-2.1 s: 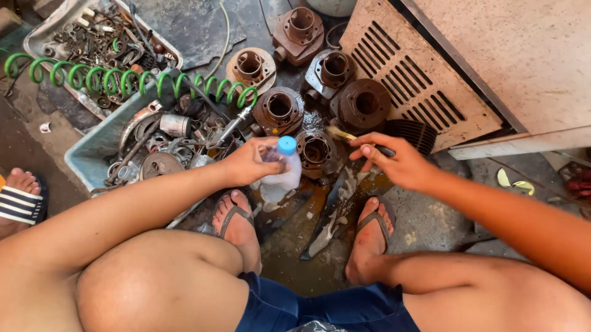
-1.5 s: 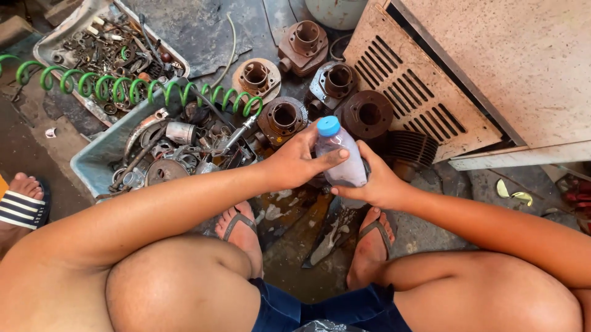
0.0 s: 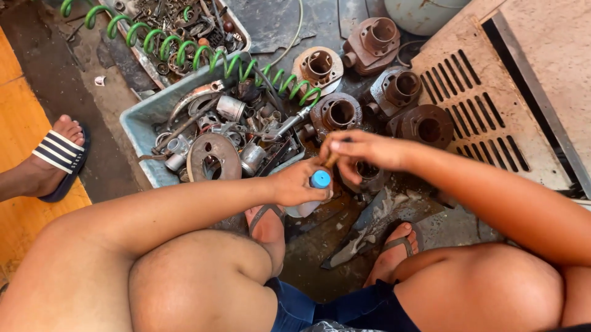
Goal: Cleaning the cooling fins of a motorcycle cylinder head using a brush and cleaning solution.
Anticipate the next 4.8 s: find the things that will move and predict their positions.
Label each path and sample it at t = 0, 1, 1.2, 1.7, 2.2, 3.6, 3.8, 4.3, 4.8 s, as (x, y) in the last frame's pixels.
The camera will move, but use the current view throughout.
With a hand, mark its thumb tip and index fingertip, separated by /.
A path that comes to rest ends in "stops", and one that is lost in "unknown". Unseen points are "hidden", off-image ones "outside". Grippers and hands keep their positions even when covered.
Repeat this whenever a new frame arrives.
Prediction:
clear plastic bottle with blue cap: (309, 196) (305, 190) (317, 186) (320, 181) (319, 181) (325, 175) stops
small paintbrush: (331, 160) (322, 165) (338, 164) (339, 163) (337, 165) (342, 159) stops
metal air blow gun on green coiled hose: (288, 125) (326, 113) (374, 155) (373, 161) (368, 157) stops
left hand: (327, 195)/(329, 189) (321, 189)/(323, 180) (330, 190)/(329, 181) (332, 185)/(330, 175) (331, 186)/(327, 176) (338, 178)/(336, 173) stops
right hand: (333, 142)/(325, 159) (339, 117)/(319, 119) (390, 151)/(361, 159) (390, 157)/(365, 160) (389, 151)/(362, 155) (380, 170)/(374, 160) stops

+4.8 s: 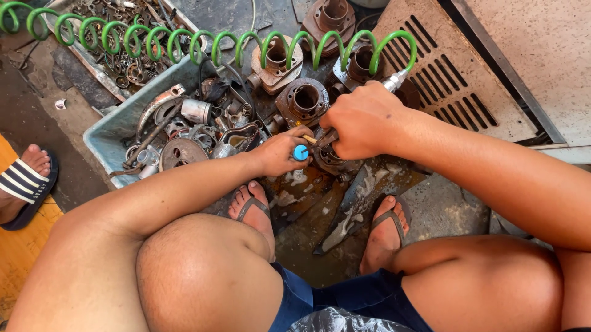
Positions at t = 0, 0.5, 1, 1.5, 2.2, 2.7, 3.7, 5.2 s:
clear plastic bottle with blue cap: (296, 159) (296, 159) (296, 160) (292, 163) (297, 155) (374, 146) (377, 140) (370, 139)
small paintbrush: (310, 139) (310, 139) (310, 139) (307, 142) (313, 135) (374, 70) (294, 123) (343, 83)
metal air blow gun on green coiled hose: (333, 135) (333, 135) (333, 135) (328, 66) (252, 87) stops
left hand: (309, 160)/(308, 155) (309, 160)/(308, 154) (309, 160)/(307, 154) (305, 166)/(304, 159) (311, 158)/(314, 152) (389, 113)/(389, 101) (296, 154)/(294, 151) (369, 126)/(354, 112)
right hand: (339, 141)/(331, 133) (339, 140)/(331, 132) (339, 139)/(331, 132) (330, 71)/(323, 70) (327, 79)/(310, 73) (359, 173)/(355, 137) (357, 149)/(371, 137) (351, 153)/(358, 129)

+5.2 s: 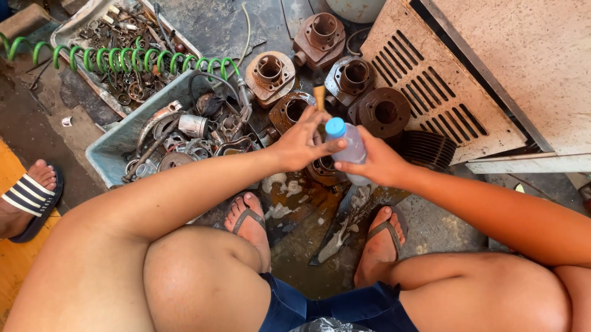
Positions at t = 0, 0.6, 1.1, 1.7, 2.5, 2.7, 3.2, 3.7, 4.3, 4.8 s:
clear plastic bottle with blue cap: (349, 152) (320, 169) (309, 185) (282, 171) (286, 165) (285, 164) (291, 173) (287, 184) stops
small paintbrush: (319, 100) (335, 135) (330, 155) (333, 101) (296, 73) (305, 78) (324, 125) (298, 136) (316, 129) (318, 126)
left hand: (344, 141)/(333, 127) (333, 158)/(334, 150) (326, 185)/(321, 176) (293, 165)/(295, 155) (294, 175)/(295, 161) (298, 179)/(296, 153) (296, 190)/(301, 165) (284, 199)/(298, 175) (280, 197)/(294, 171) (278, 198)/(294, 170)
right hand: (332, 166)/(339, 143) (346, 149)/(340, 130) (329, 165)/(316, 151) (331, 108)/(332, 102) (292, 80)/(297, 83) (298, 86)/(302, 91) (320, 127)/(324, 129) (302, 153)/(308, 147) (315, 145)/(322, 143) (316, 145)/(323, 143)

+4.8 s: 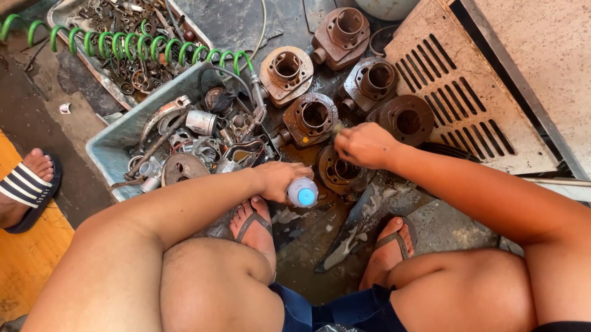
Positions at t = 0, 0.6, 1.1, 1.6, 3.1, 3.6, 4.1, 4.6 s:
small paintbrush: (341, 133) (321, 150) (325, 151) (328, 143) (301, 127) (296, 130) (314, 141) (332, 142)
right hand: (337, 153)/(345, 151) (326, 166)/(333, 160) (333, 168)/(338, 163) (334, 162)/(339, 158) (295, 127)/(306, 132) (290, 134)/(301, 136) (316, 155)/(329, 156) (336, 158)/(341, 153)

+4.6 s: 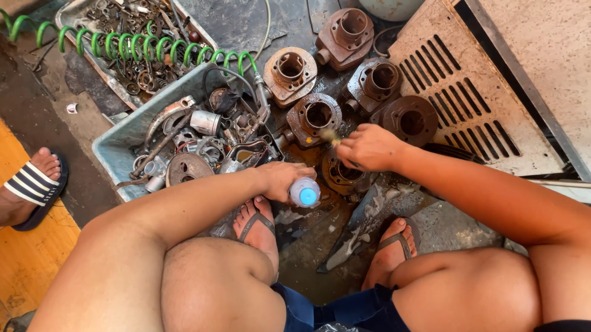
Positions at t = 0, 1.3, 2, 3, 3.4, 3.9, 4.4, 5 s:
clear plastic bottle with blue cap: (302, 191) (338, 175) (381, 229) (447, 72) (407, 149) (402, 185) (362, 158) (376, 173)
small paintbrush: (336, 142) (401, 198) (442, 181) (488, 148) (502, 138) (468, 140) (471, 148) (467, 142)
left hand: (295, 208)/(312, 179) (350, 188)/(342, 163) (407, 244)/(404, 211) outside (387, 97)/(350, 71) (358, 117)/(394, 116) (445, 162)/(420, 117) (338, 113)/(361, 96)
right hand: (340, 158)/(346, 153) (400, 218)/(399, 213) (417, 205)/(430, 195) (545, 125)/(494, 130) (532, 129)/(510, 135) (499, 136)/(478, 128) (497, 142)/(479, 137) (496, 136)/(470, 137)

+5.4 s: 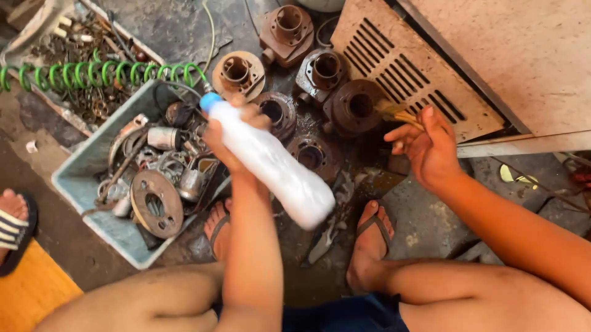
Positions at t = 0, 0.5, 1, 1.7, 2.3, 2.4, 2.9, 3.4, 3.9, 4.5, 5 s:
clear plastic bottle with blue cap: (270, 162) (339, 184) (332, 183) (359, 207) (367, 208) (265, 165) (349, 191) (363, 186) (327, 151) (321, 162) (320, 173)
small paintbrush: (406, 117) (396, 125) (390, 126) (380, 131) (398, 138) (377, 133) (374, 131) (386, 134) (359, 160) (355, 152) (359, 155)
left hand: (209, 126)/(234, 102) (263, 140)/(291, 117) (207, 122)/(231, 98) (345, 179)/(329, 114) (371, 201)/(368, 149) (264, 167)/(273, 120) (291, 152)/(315, 123) (354, 154)/(332, 107) (333, 128)/(288, 92) (338, 150)/(320, 146) (332, 153)/(320, 160)
right hand: (432, 109)/(418, 123) (418, 117)/(411, 135) (411, 119)/(406, 157) (396, 128)/(391, 135) (384, 131)/(384, 138) (383, 129)/(382, 140) (374, 129)/(376, 139) (377, 126)/(374, 132) (331, 186)/(348, 160) (333, 192)/(353, 167) (340, 191)/(360, 166)

